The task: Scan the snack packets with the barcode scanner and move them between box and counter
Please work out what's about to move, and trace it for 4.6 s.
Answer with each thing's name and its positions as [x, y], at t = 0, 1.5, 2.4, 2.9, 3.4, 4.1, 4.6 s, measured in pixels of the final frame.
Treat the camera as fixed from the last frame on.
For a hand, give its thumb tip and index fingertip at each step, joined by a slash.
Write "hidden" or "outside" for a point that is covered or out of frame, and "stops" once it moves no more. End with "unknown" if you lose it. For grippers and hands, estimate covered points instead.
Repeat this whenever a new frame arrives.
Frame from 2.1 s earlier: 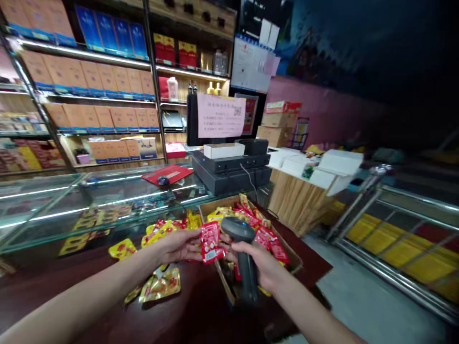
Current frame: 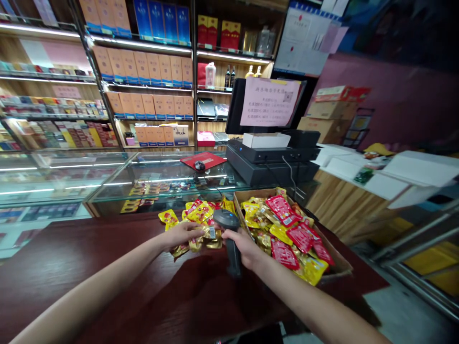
dark gray barcode scanner: [230, 238] [223, 237] [304, 193] [258, 205] [204, 228] [209, 234] [220, 233]
gold foil snack packet: [209, 234] [203, 219] [283, 192] hidden hidden hidden hidden
gold foil snack packet: [179, 250] [179, 250] [179, 250] [179, 250] [179, 250] [190, 234] [199, 229]
left hand: [205, 233]/[205, 234] [204, 214]/[202, 213] [259, 166]/[264, 182] [221, 179]/[230, 193] [177, 213]/[181, 223] [193, 232]/[191, 230] [201, 235]/[199, 227]
right hand: [222, 235]/[218, 228] [212, 234]/[213, 233] [294, 181]/[299, 183] [248, 196]/[251, 198] [194, 224]/[198, 225] [201, 231]/[200, 229] [210, 231]/[209, 227]

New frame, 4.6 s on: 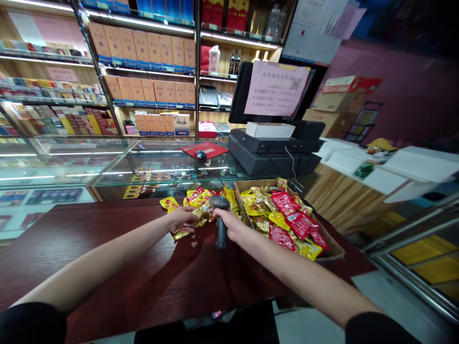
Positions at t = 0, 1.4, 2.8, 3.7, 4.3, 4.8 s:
dark gray barcode scanner: [221, 218] [216, 234] [258, 195] [195, 226] [212, 221] [224, 216]
gold foil snack packet: [180, 232] [180, 232] [180, 232] [180, 232] [195, 225] [203, 210]
left hand: [202, 219]/[201, 213] [204, 198]/[201, 196] [221, 173]/[227, 188] [173, 213]/[178, 220] [198, 221]/[198, 214] [205, 211]/[204, 206]
right hand: [212, 216]/[211, 212] [205, 231]/[207, 233] [249, 190]/[250, 189] [188, 223]/[188, 221] [204, 218]/[202, 214] [214, 214]/[214, 210]

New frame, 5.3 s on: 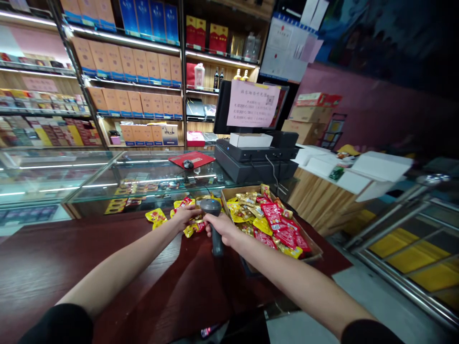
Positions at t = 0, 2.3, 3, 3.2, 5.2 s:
dark gray barcode scanner: [214, 222] hidden [205, 229] [206, 227] [289, 206]
yellow snack packet: hidden hidden [189, 223] [190, 222] [263, 202]

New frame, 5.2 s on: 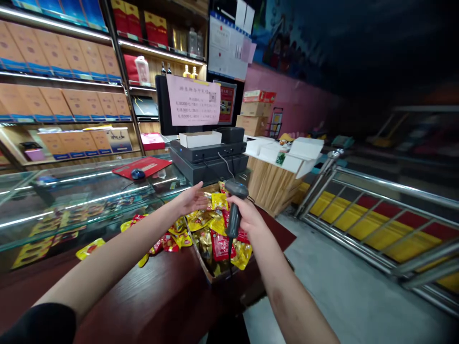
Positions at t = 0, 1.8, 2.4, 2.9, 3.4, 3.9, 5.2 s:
dark gray barcode scanner: [235, 204] hidden [167, 268] [164, 275] [164, 273] [196, 216] [135, 246]
yellow snack packet: [90, 249] [130, 257] [153, 228] [155, 226] [156, 226] hidden [214, 197]
left hand: [202, 183]/[207, 193] [128, 260]/[131, 249] [153, 229]/[150, 230] stops

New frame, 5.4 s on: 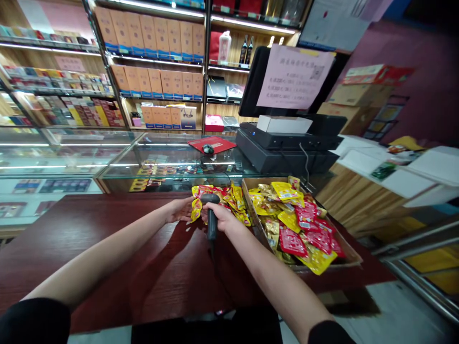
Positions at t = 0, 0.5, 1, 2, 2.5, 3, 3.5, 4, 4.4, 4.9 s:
dark gray barcode scanner: [212, 212] [222, 222] [238, 232] [247, 231] [323, 228] [337, 207] [249, 204] [221, 206] [221, 210] [221, 220]
yellow snack packet: [196, 208] [204, 218] [217, 201] [251, 205] [271, 207] [290, 196] stops
red snack packet: hidden hidden hidden hidden hidden hidden [225, 201] [205, 199] [209, 206] [205, 212]
left hand: [197, 197]/[198, 206] [209, 215]/[210, 212] [222, 199]/[217, 198] unknown
right hand: [203, 207]/[204, 208] [215, 217]/[214, 214] [226, 227]/[226, 226] [236, 229]/[236, 222] [309, 220]/[302, 211] [323, 198]/[322, 194] [239, 199]/[241, 198] [213, 202]/[215, 201] [213, 206]/[213, 204] [213, 216]/[213, 212]

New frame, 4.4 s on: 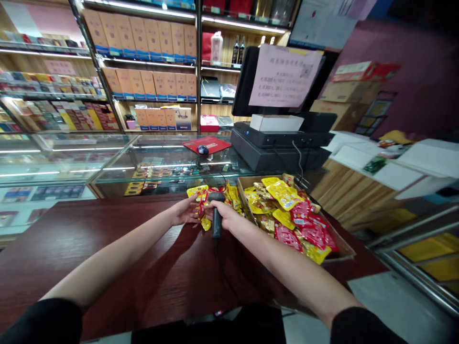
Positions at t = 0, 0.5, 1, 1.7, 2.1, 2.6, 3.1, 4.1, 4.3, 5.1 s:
dark gray barcode scanner: [217, 211] [216, 221] [221, 225] [213, 236] [214, 236] [260, 223] [348, 255] [225, 226] stops
red snack packet: [204, 207] [200, 213] [205, 199] [204, 197] [204, 198] [231, 212] [293, 235] [273, 238] stops
left hand: [200, 196]/[204, 206] [203, 209]/[205, 211] [207, 200]/[204, 199] [205, 198]/[203, 196] [206, 198]/[203, 197] [228, 202]/[231, 206] [284, 207]/[289, 218] [195, 209]/[201, 214] [198, 210]/[203, 215] [203, 213]/[204, 212]
right hand: [208, 207]/[208, 205] [208, 217]/[208, 214] [209, 222]/[209, 219] [203, 233]/[205, 236] [204, 233]/[206, 235] [248, 218]/[247, 211] [329, 243]/[319, 233] [216, 222]/[215, 219] [214, 223]/[213, 220] [213, 222]/[211, 217]

